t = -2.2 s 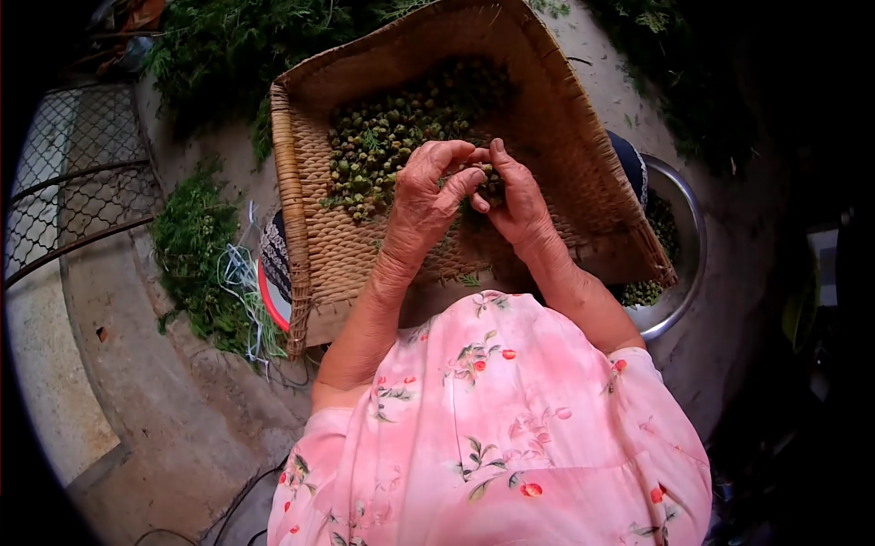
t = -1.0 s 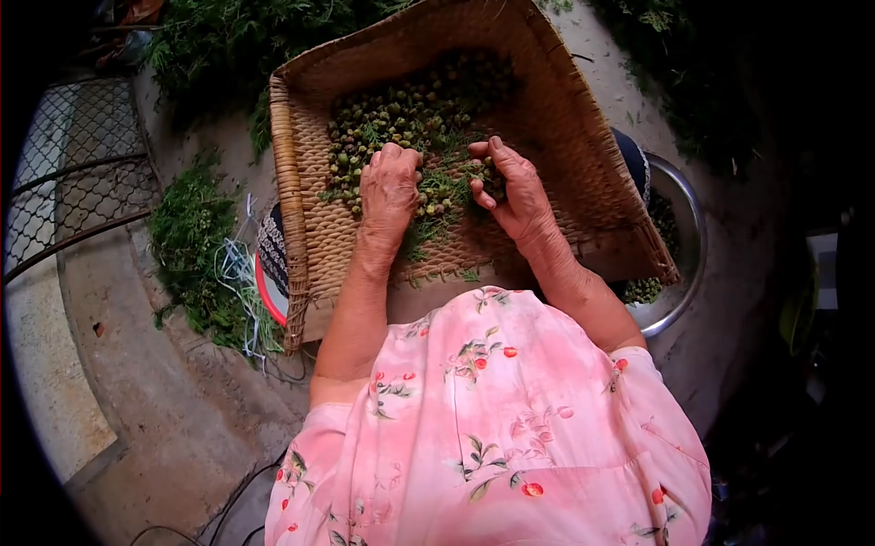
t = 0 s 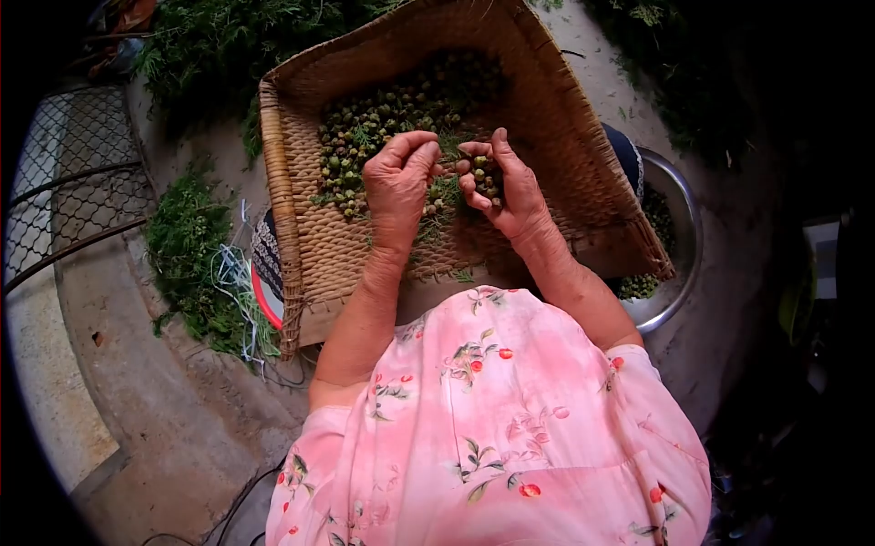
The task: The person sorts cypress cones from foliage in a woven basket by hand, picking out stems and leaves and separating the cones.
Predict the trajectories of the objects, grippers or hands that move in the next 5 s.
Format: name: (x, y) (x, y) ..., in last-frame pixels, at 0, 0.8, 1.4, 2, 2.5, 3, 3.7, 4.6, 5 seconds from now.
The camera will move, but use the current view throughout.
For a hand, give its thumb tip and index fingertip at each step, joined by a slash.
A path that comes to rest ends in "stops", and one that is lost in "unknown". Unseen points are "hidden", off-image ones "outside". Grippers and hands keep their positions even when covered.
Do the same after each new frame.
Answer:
left hand: (432, 146)/(435, 138) (433, 189)/(426, 184) (415, 202)/(413, 192) (433, 205)/(430, 190) (430, 200)/(424, 187) (440, 195)/(430, 188) (426, 193)/(420, 185) (429, 167)/(422, 164) (441, 158)/(438, 147)
right hand: (504, 129)/(466, 149) (492, 133)/(461, 152) (500, 128)/(477, 142) (483, 139)/(461, 157) (482, 141)/(461, 158) (489, 140)/(457, 155) (484, 142)/(461, 154) (483, 141)/(458, 156) (494, 137)/(473, 146)

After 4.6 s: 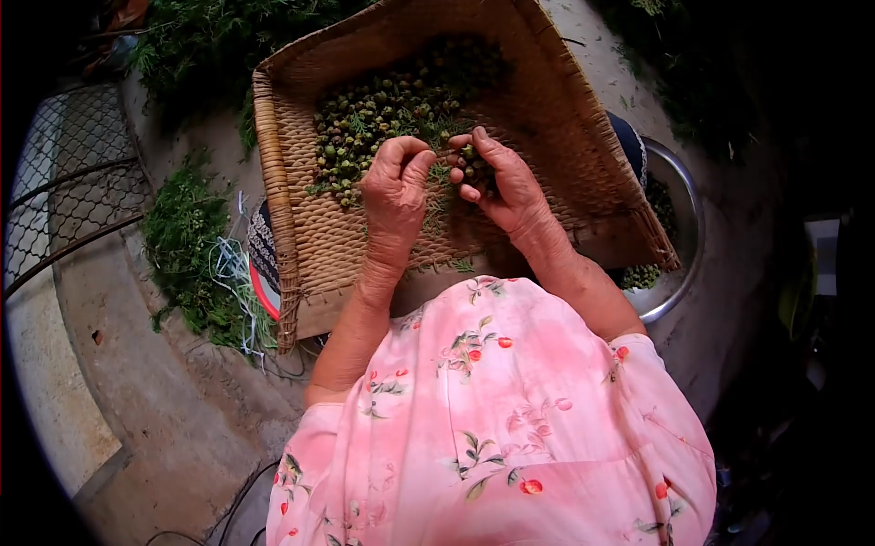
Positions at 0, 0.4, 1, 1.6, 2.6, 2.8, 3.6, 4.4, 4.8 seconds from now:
left hand: (427, 154)/(420, 151) (440, 145)/(436, 134) (470, 167)/(469, 147) (389, 180)/(391, 167) (360, 191)/(358, 181) (363, 191)/(361, 185) (355, 187)/(351, 186) (375, 180)/(373, 174) (380, 178)/(374, 174)
right hand: (483, 127)/(456, 143) (494, 123)/(473, 133) (499, 120)/(467, 130) (494, 124)/(468, 135) (488, 126)/(464, 139) stops

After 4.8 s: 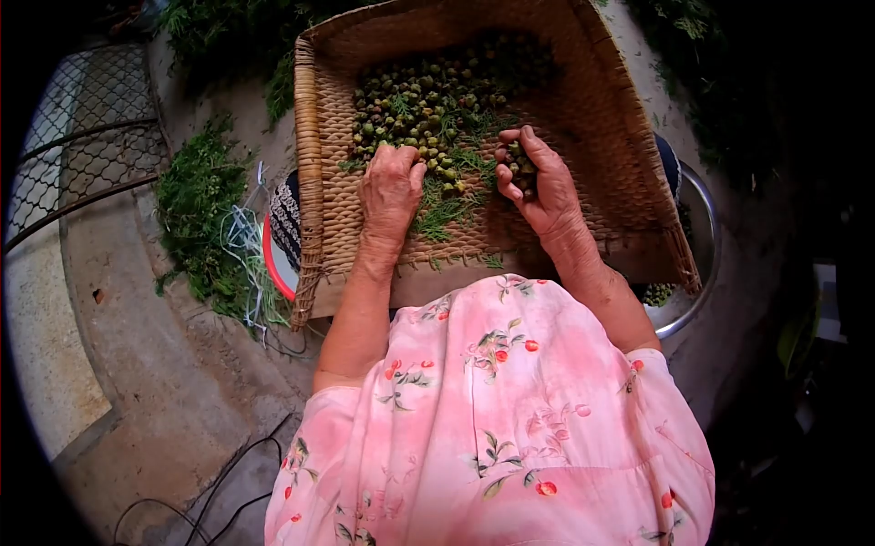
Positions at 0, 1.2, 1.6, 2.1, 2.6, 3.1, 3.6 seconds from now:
left hand: (419, 163)/(413, 158) (426, 154)/(428, 141) (419, 153)/(417, 138) (442, 142)/(441, 134) (452, 146)/(447, 138) (415, 134)/(423, 141) (449, 144)/(436, 143)

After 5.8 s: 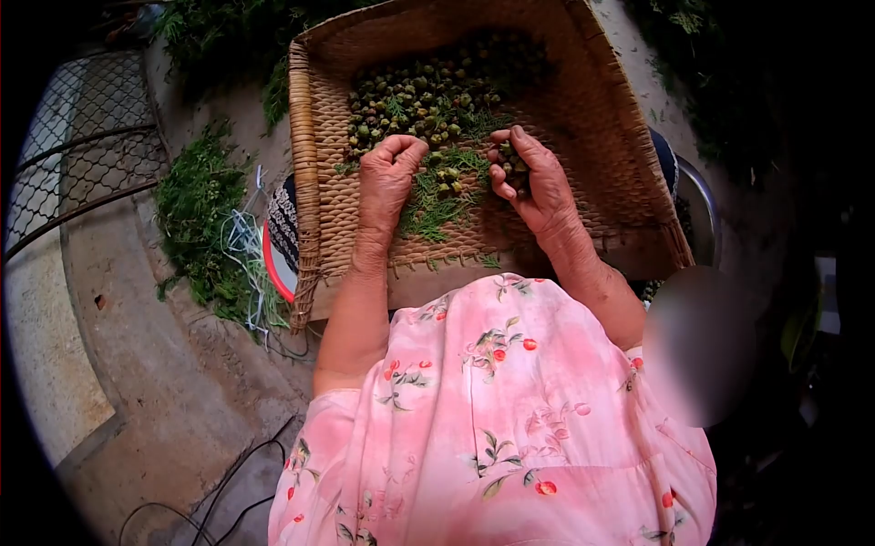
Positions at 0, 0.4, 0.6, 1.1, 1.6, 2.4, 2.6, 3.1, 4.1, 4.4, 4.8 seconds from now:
left hand: (417, 144)/(419, 147) (433, 152)/(430, 146) (417, 145)/(422, 144) (433, 172)/(434, 169) (429, 167)/(431, 156) (466, 179)/(454, 167) (462, 162)/(458, 161) (470, 123)/(490, 119) (452, 189)/(446, 174) (455, 188)/(456, 171) (516, 172)/(523, 151)

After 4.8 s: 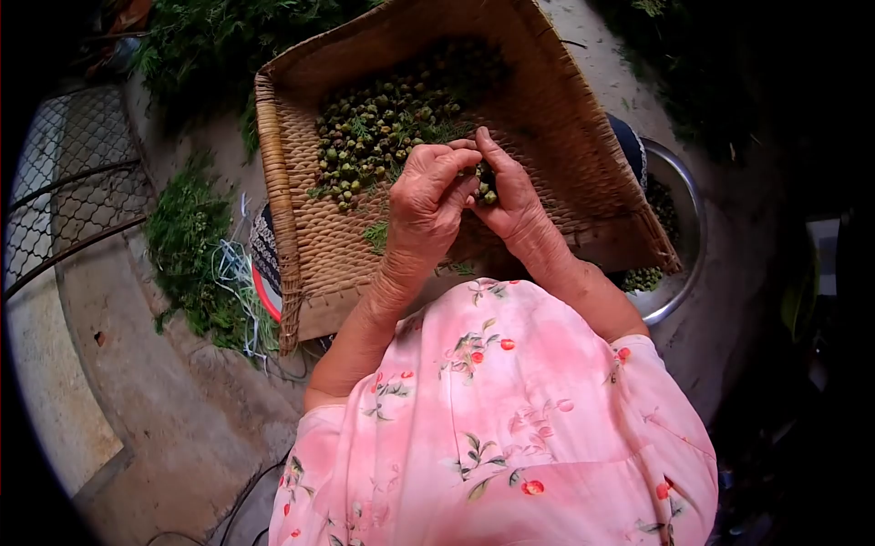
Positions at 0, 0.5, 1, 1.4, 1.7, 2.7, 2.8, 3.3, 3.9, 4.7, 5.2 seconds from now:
handful of green cypress cones: (485, 182) (486, 175) (720, 214) (687, 266) hidden hidden hidden hidden hidden hidden hidden
left hand: (473, 179)/(476, 158) (433, 170)/(426, 140) (420, 185)/(416, 162) (375, 181)/(368, 163) (374, 183)/(366, 163) (255, 184)/(256, 169) (243, 191)/(243, 177) (261, 181)/(260, 169) (363, 173)/(363, 159) (398, 184)/(399, 178) (373, 169)/(392, 166)
right hand: (487, 130)/(459, 146) (499, 124)/(469, 141) (752, 187)/(734, 173) (714, 258)/(693, 248) (714, 264)/(699, 263) (355, 186)/(341, 174) (334, 207)/(319, 188) (392, 208)/(382, 193) (459, 216)/(446, 191) (468, 117)/(462, 107) (443, 144)/(443, 131)

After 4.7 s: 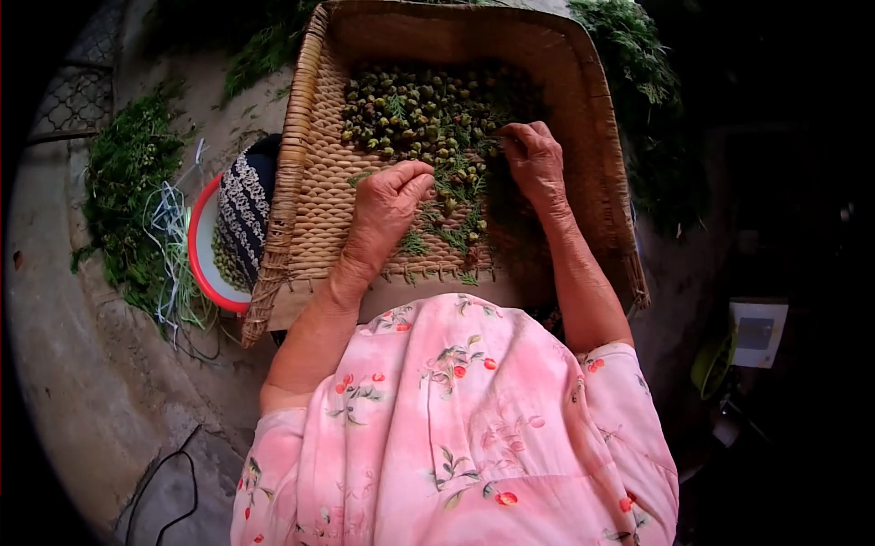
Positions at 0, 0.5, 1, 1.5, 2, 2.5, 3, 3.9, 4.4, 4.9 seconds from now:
left hand: (434, 180)/(433, 174) (411, 155)/(425, 160) (405, 152)/(421, 159) (404, 151)/(420, 158) (390, 142)/(419, 153) (401, 148)/(418, 156) (405, 150)/(421, 156) (399, 140)/(426, 154) (406, 145)/(427, 158) (412, 151)/(429, 162)
right hand: (505, 142)/(504, 131) (486, 159)/(492, 147) (480, 136)/(481, 125) (476, 127)/(472, 112) (437, 172)/(437, 153) (521, 125)/(512, 121) (542, 128)/(538, 115) (459, 149)/(457, 138) (484, 169)/(483, 154) (502, 151)/(502, 145)

